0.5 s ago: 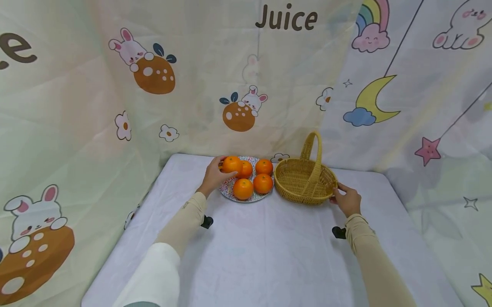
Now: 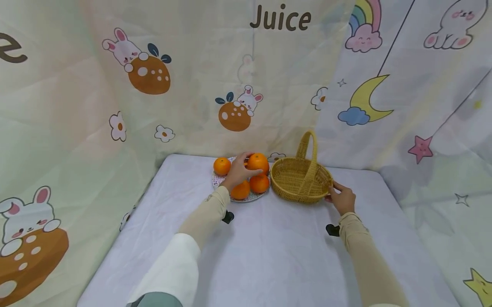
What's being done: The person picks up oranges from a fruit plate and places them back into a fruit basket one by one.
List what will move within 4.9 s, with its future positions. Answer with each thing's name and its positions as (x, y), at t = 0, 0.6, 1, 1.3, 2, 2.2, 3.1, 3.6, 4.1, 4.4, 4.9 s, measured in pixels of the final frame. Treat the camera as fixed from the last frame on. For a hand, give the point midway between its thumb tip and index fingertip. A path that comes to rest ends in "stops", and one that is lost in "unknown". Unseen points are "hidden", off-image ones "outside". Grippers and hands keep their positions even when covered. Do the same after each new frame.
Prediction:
orange: (258, 164) (282, 168) (290, 174) (291, 175) (294, 180) (294, 182) (292, 184) stops
left hand: (260, 162) (286, 166) (294, 172) (295, 174) (298, 181) (297, 183) (294, 180) (287, 169) (261, 164) (247, 169) (244, 178)

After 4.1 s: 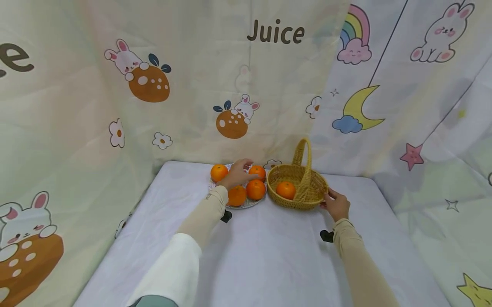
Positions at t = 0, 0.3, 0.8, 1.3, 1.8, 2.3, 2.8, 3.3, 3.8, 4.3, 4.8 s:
orange: (236, 195) (236, 195) (236, 195) (236, 195) (235, 195) (236, 194) (234, 191) (242, 180) (258, 174) (278, 173) (282, 170)
left hand: (258, 170) (244, 175) (241, 183) (243, 189) (243, 193) (243, 193) (241, 190) (248, 179) (264, 172) (285, 171) (287, 169)

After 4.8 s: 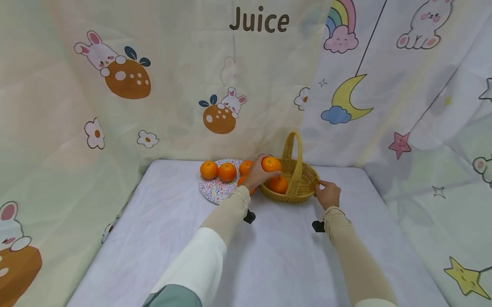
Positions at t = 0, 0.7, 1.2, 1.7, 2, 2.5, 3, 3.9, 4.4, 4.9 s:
orange: (271, 165) (273, 164) (272, 165) (274, 168) (274, 168) (276, 171) (296, 174) stops
left hand: (277, 164) (279, 163) (276, 163) (278, 167) (278, 168) (276, 171) (275, 173) (267, 167) (259, 169) (251, 179)

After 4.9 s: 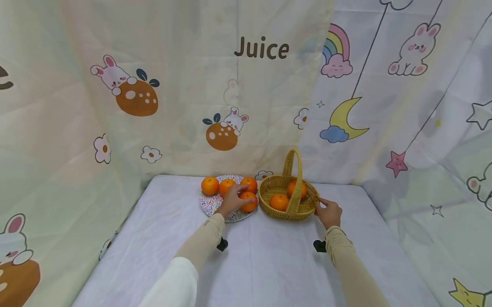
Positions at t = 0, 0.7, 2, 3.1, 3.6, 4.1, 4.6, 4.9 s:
orange: (248, 202) (247, 201) (248, 187) (268, 182) (270, 184) (271, 184) (273, 184) (273, 188)
left hand: (252, 194) (251, 199) (252, 186) (272, 180) (273, 183) (275, 183) stops

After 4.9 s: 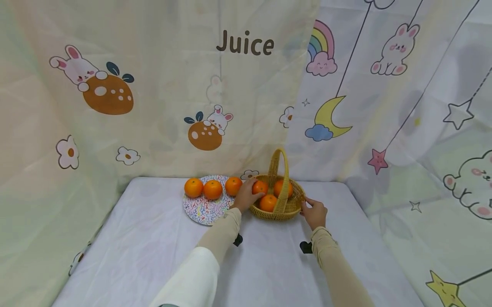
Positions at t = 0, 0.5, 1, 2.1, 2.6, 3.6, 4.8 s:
left hand: (262, 187) (260, 183) (254, 180) (226, 178) (220, 179) (218, 184) (219, 187)

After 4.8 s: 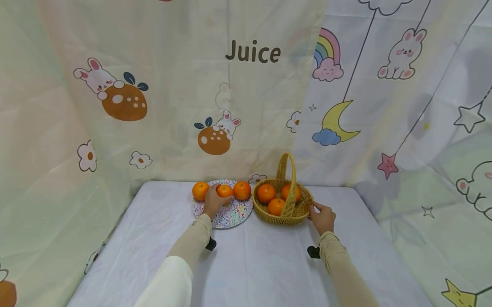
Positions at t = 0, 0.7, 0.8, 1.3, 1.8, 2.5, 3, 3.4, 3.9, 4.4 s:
orange: (224, 193) (229, 182) (232, 181) (245, 180) (256, 184) (271, 186) (273, 188) (279, 188) stops
left hand: (227, 190) (232, 180) (235, 179) (248, 177) (260, 181) (275, 184) (277, 186) (283, 186) stops

